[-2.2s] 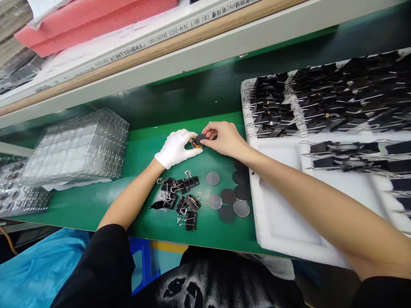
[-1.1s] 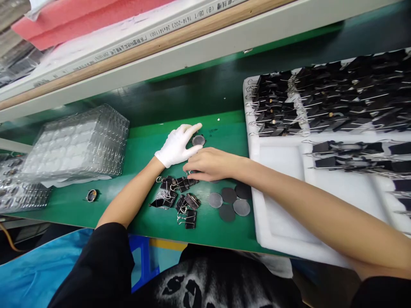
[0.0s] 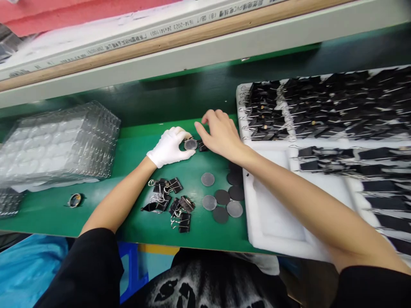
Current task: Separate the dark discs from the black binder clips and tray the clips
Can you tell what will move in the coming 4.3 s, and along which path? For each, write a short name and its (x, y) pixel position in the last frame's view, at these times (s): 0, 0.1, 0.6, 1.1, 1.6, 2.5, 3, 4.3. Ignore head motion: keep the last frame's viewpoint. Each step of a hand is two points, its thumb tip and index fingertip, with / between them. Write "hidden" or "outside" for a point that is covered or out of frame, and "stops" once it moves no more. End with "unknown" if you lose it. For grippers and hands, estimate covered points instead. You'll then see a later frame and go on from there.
round watch case: (190, 145) (190, 144) (191, 145) (197, 146) (197, 144) (198, 141) (198, 144) hidden
dark round disc: (191, 145) (190, 143) (192, 144) (197, 145) (197, 143) (198, 139) (198, 142) (198, 144)
black binder clip: (203, 145) (202, 146) (205, 147) (207, 145) (201, 138) (190, 139) (192, 142) (195, 144)
black binder clip: (175, 186) (175, 186) (175, 186) (175, 186) (175, 186) (209, 144) (212, 146) (207, 143)
left hand: (192, 150)/(189, 141) (192, 149)/(189, 140) (193, 150)/(191, 140) (198, 152)/(198, 140) (195, 147)/(194, 129) (193, 146)/(191, 133) (193, 148)/(192, 137) (192, 141)/(194, 137)
right hand: (195, 122)/(202, 124) (188, 112)/(195, 115) (195, 115)/(198, 112) (200, 113)/(200, 113) (171, 179)/(170, 175) (210, 140)/(215, 144) (198, 111)/(204, 112) (213, 98)/(201, 113)

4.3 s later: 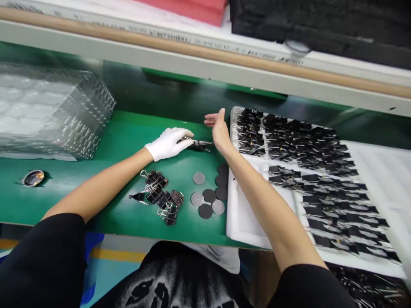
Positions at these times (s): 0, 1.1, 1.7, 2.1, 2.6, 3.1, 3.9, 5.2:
dark round disc: (195, 145) (299, 185) (294, 188) hidden hidden hidden hidden hidden
black binder clip: (191, 145) (290, 185) (285, 187) hidden hidden hidden hidden hidden
black binder clip: (202, 146) (306, 186) (303, 190) hidden hidden hidden hidden hidden
round watch case: (33, 178) (33, 178) (33, 178) (33, 178) (35, 180) (156, 147) (181, 144) (179, 145)
dark round disc: hidden hidden hidden hidden (206, 154) (196, 135) (183, 143) (180, 144)
left hand: (192, 140)/(192, 137) (190, 123)/(190, 136) (186, 126)/(187, 135) (152, 127)/(165, 135) (61, 178)/(22, 171) (164, 155)/(157, 132) (187, 152)/(188, 131) (183, 151)/(183, 141)
right hand: (219, 109)/(203, 118) (312, 188)/(306, 184) (296, 192)/(301, 186) (222, 184)/(214, 172) (212, 156)/(206, 157) (197, 136)/(194, 135) (195, 149)/(182, 149) (210, 129)/(203, 123)

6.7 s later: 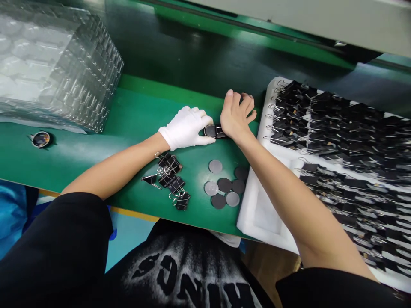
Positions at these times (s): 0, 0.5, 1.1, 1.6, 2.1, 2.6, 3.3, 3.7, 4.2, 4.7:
dark round disc: (210, 131) (210, 128) (210, 125) (212, 126) (213, 127) (215, 129) (220, 131) (214, 120) (208, 127) (359, 214)
black binder clip: (220, 133) (204, 128) (203, 117) (204, 120) (202, 123) (205, 125) (212, 128) (205, 119) (200, 124) (294, 193)
black binder clip: (173, 164) (199, 145) (232, 121) (223, 131) (224, 133) (225, 134) (226, 133) (224, 120) (216, 128) (352, 209)
left hand: (212, 138)/(207, 126) (205, 134)/(217, 115) (208, 129)/(206, 109) (206, 131)/(207, 113) (206, 130)/(205, 117) (208, 134)/(208, 120) (215, 137)/(214, 121) (203, 109)/(202, 120) (201, 103)/(196, 123) (201, 92)/(197, 115)
right hand: (229, 93)/(226, 96) (177, 172)/(164, 172) (239, 112)/(244, 121) (231, 123)/(236, 133) (234, 82)/(234, 86) (248, 93)/(238, 96) (247, 93)/(237, 101) (243, 80)/(223, 103) (209, 129)/(208, 123) (409, 237)/(375, 208)

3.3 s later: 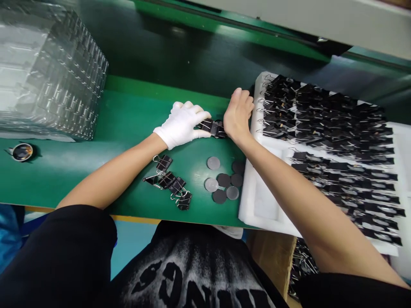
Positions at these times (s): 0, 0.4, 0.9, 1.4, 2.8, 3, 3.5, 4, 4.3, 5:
dark round disc: (214, 128) (208, 118) (203, 125) (346, 194) hidden hidden hidden hidden hidden hidden
black binder clip: (206, 126) (200, 118) (195, 123) (330, 191) hidden hidden hidden hidden hidden hidden
black binder clip: (220, 130) (218, 118) (211, 125) (339, 190) hidden hidden hidden hidden hidden hidden
round watch case: (22, 152) (22, 152) (22, 152) (22, 152) (22, 152) (22, 152) (13, 157) (26, 152) (19, 153) (185, 126)
left hand: (210, 135)/(207, 119) (197, 108)/(196, 118) (195, 102)/(190, 122) (194, 91)/(191, 114) (182, 90)/(178, 117) (139, 113)/(148, 129) (39, 164)/(2, 153) (52, 153)/outside (39, 157)/(1, 148) (190, 136)/(191, 103)
right hand: (238, 89)/(228, 98) (234, 78)/(215, 100) (204, 127)/(202, 121) (386, 209)/(357, 187) (261, 73)/(230, 77) (245, 93)/(228, 92) (249, 90)/(229, 107) (254, 94)/(224, 104) (261, 86)/(227, 98) (216, 172)/(210, 160)

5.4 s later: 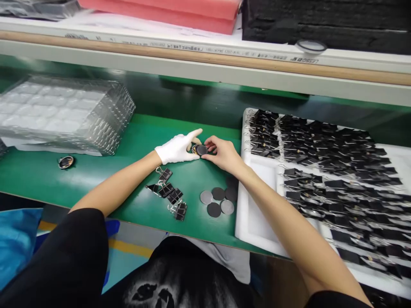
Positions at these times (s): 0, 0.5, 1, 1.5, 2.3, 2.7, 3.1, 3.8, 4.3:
black binder clip: (166, 175) (166, 175) (189, 165) (211, 156) (215, 158) (211, 154) (213, 153) (213, 152) (199, 146)
left hand: (197, 156)/(203, 131) (199, 154)/(204, 135) (205, 150)/(203, 137) (202, 153)/(202, 133) (201, 160)/(205, 138) (197, 157)/(202, 135) (200, 159)/(203, 138) (205, 159)/(206, 137) (198, 153)/(204, 137)
right hand: (202, 158)/(202, 148) (201, 153)/(200, 146) (166, 171)/(165, 172) (210, 153)/(217, 160) (212, 127)/(212, 138) (213, 131)/(215, 128) (218, 137)/(225, 125) (220, 137)/(224, 128) (194, 173)/(190, 174)

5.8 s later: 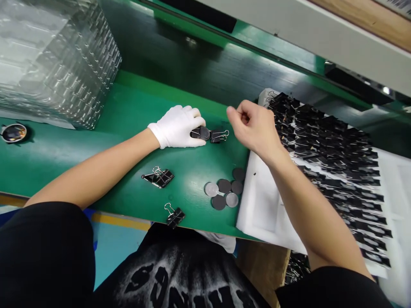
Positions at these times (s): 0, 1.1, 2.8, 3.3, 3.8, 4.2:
dark round disc: (204, 133) (212, 135) (313, 216) (317, 219) hidden hidden
black binder clip: (196, 132) (204, 135) (291, 209) (294, 210) hidden hidden
black binder clip: (218, 136) (220, 137) (309, 215) (311, 217) hidden hidden
black binder clip: (175, 217) (175, 217) (175, 217) (175, 217) (175, 217) (193, 176)
left hand: (202, 141)/(200, 129) (210, 142)/(204, 129) unknown
right hand: (224, 110)/(227, 115) (224, 94)/(218, 103) (323, 223)/(318, 215) (313, 226)/(317, 215) (203, 234)/(194, 219) (211, 210)/(196, 195)

